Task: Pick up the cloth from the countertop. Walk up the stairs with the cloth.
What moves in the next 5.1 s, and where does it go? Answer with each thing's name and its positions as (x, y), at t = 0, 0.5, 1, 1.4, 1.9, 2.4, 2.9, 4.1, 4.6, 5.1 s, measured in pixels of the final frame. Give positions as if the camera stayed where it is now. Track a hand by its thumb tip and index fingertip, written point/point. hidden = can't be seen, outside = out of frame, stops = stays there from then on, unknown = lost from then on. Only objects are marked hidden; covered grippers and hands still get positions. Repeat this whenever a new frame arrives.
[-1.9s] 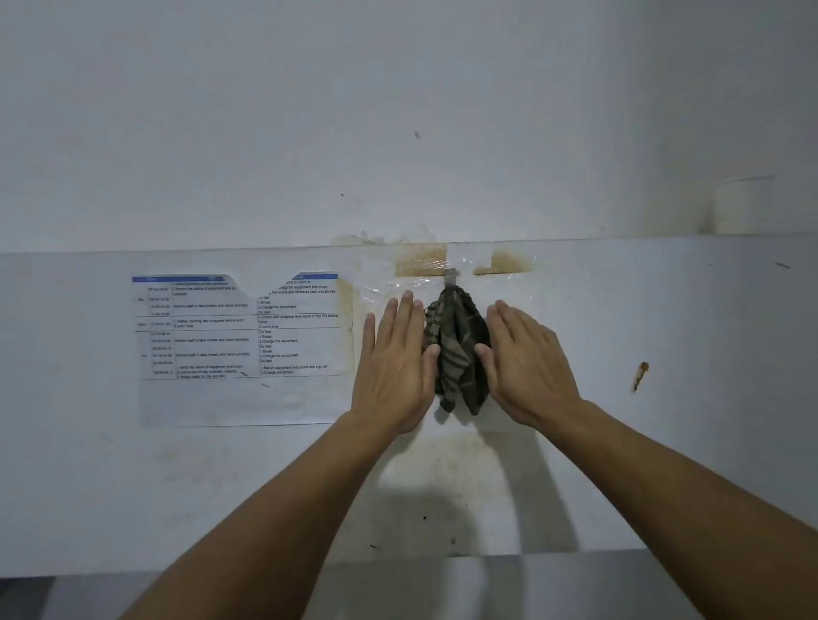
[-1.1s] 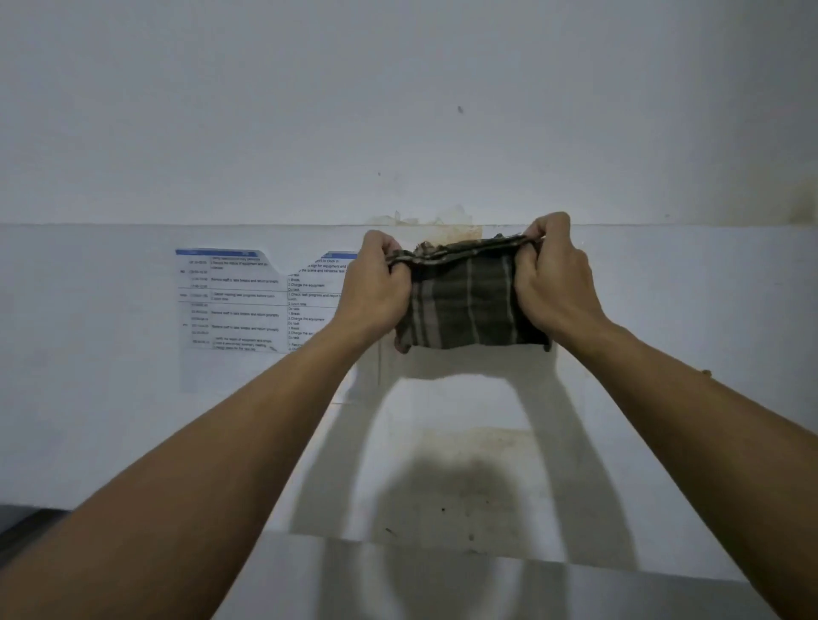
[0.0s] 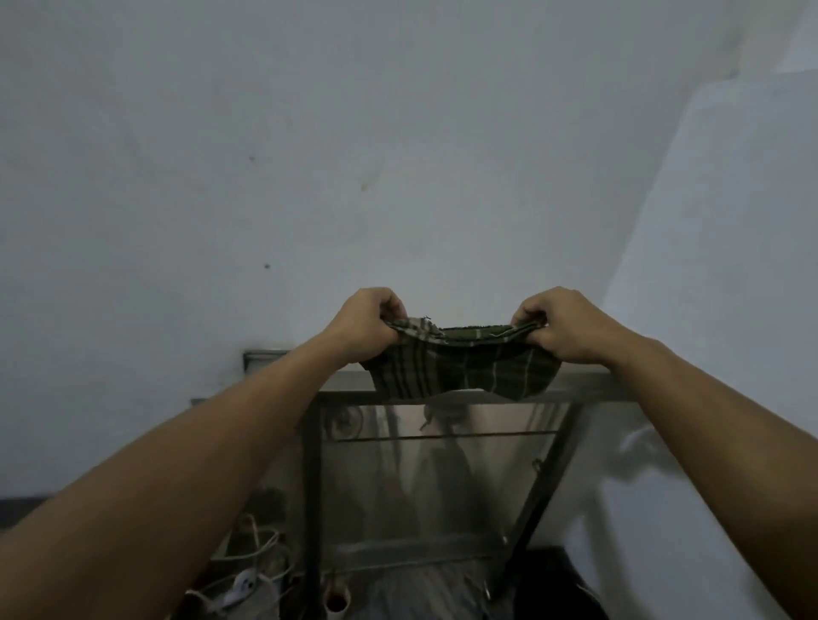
green plaid cloth: (460, 360) (199, 369) outside hidden hidden hidden hidden hidden hidden hidden
left hand: (399, 332)/(402, 322) (108, 380)/(104, 374) outside unknown
right hand: (526, 338)/(513, 336) (254, 327)/(245, 329) outside unknown

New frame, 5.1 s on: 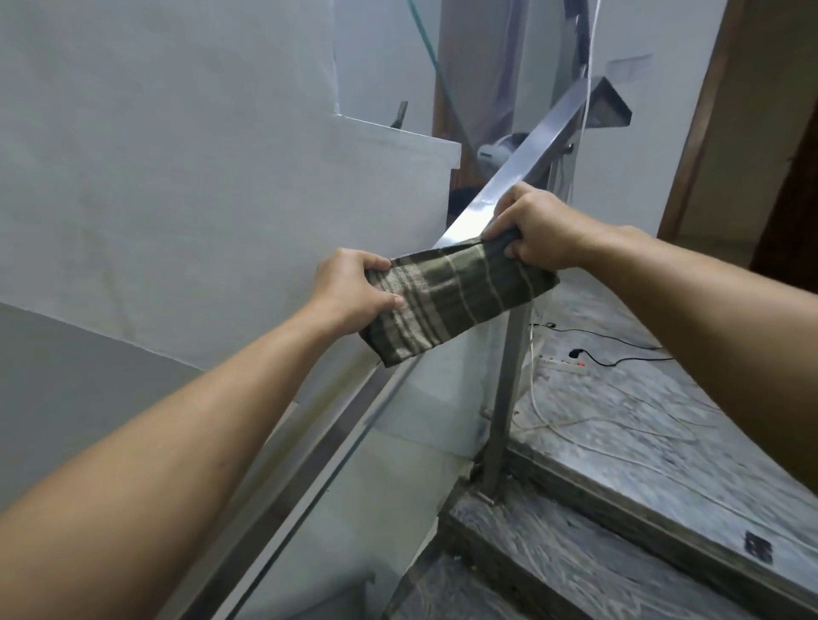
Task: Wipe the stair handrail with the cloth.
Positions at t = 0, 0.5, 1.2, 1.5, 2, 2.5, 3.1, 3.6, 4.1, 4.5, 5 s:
green plaid cloth: (454, 295) (447, 264) (445, 261) (443, 263) (439, 267) (416, 308) (341, 404) (237, 535) outside outside outside
left hand: (409, 303)/(388, 266) (417, 274)/(411, 261) (450, 285)/(423, 248) (449, 293)/(419, 250) (451, 296)/(421, 250) (419, 344)/(383, 291) (346, 447)/(289, 387) (231, 593)/(171, 520) outside outside outside
right hand: (506, 246)/(483, 237) (482, 224)/(454, 226) (466, 226)/(452, 221) (479, 275)/(440, 222) (468, 257)/(438, 225) (445, 299)/(417, 261) (378, 388)/(352, 336) (278, 519)/(259, 448) outside outside outside

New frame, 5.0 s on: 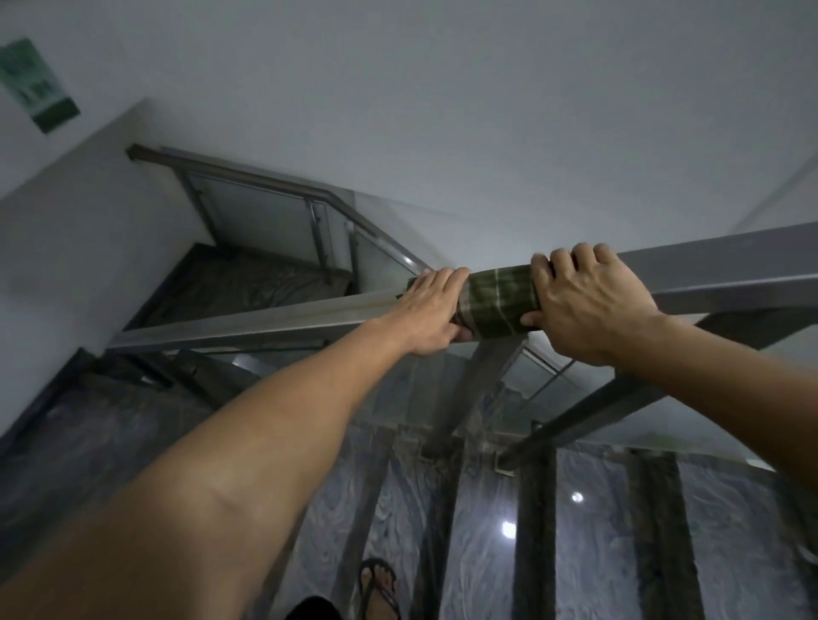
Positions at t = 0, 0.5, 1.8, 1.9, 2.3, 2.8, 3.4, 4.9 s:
green plaid cloth: (492, 302) (351, 319) (181, 336) (175, 337) (158, 340) (131, 343) (118, 343) (115, 343)
left hand: (471, 334)/(468, 268) (331, 346)/(328, 281) (175, 353)/(179, 318) (168, 353)/(173, 320) (152, 355)/(157, 322) (129, 355)/(132, 326) (110, 358)/(120, 321) (113, 351)/(110, 334)
right hand: (521, 310)/(552, 263) (365, 326)/(391, 288) (175, 342)/(195, 317) (170, 342)/(190, 318) (148, 347)/(169, 326) (121, 348)/(140, 328) (116, 351)/(140, 331) (109, 355)/(115, 341)

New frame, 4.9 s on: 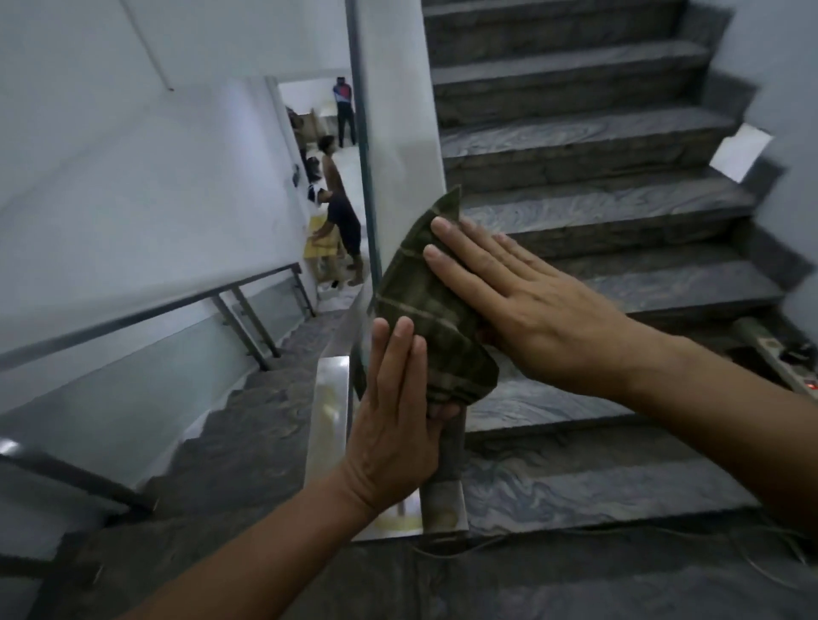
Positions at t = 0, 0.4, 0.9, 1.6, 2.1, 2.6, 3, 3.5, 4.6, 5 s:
green plaid cloth: (432, 313) (424, 367) (414, 389) (410, 509) (386, 530) (356, 520) (343, 511) (331, 496) (328, 444) (333, 419)
left hand: (454, 390)/(411, 326) (424, 410)/(384, 371) (382, 475)/(402, 436) (353, 545)/(398, 504) (357, 579)/(374, 504) (324, 525)/(326, 466) (323, 507)/(331, 453) (326, 471)/(338, 429) (330, 413)/(350, 378) (336, 389)/(351, 362)
right hand: (476, 322)/(433, 246) (460, 411)/(433, 296) (427, 413)/(439, 351) (438, 531)/(439, 466) (425, 557)/(438, 485) (405, 546)/(398, 483) (361, 560)/(368, 502) (327, 557)/(354, 505) (293, 477)/(327, 443) (305, 450)/(327, 417)

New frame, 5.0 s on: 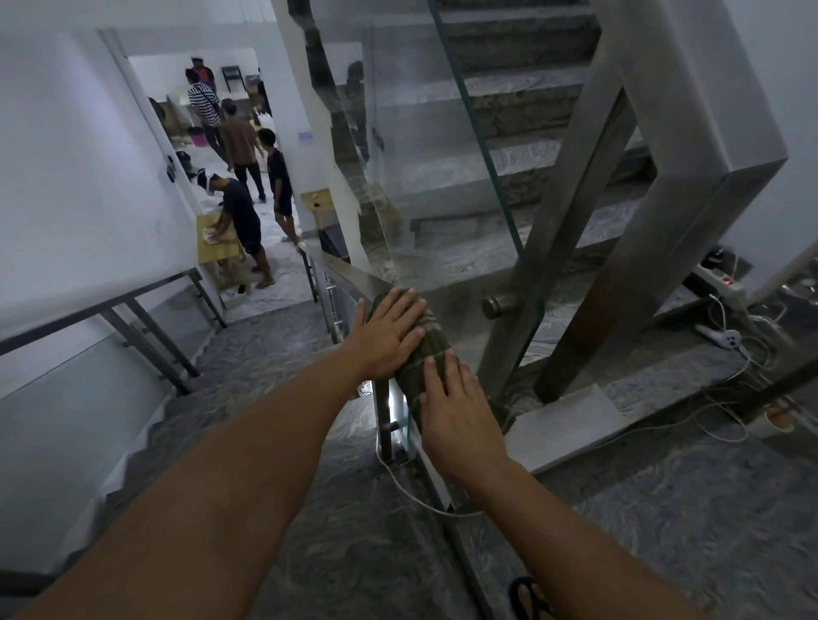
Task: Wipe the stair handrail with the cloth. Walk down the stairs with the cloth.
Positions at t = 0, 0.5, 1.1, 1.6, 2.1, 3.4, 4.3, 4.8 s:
green plaid cloth: (432, 358) (427, 355) (455, 416) (471, 493) outside outside outside outside
left hand: (420, 326)/(423, 297) (412, 328)/(404, 300) (430, 393)/(408, 349) (447, 485)/(461, 473) (568, 590)/(555, 579) outside outside outside
right hand: (424, 393)/(432, 353) (424, 394)/(431, 357) (443, 509)/(446, 443) (521, 561)/(481, 500) outside/(628, 602) outside outside outside

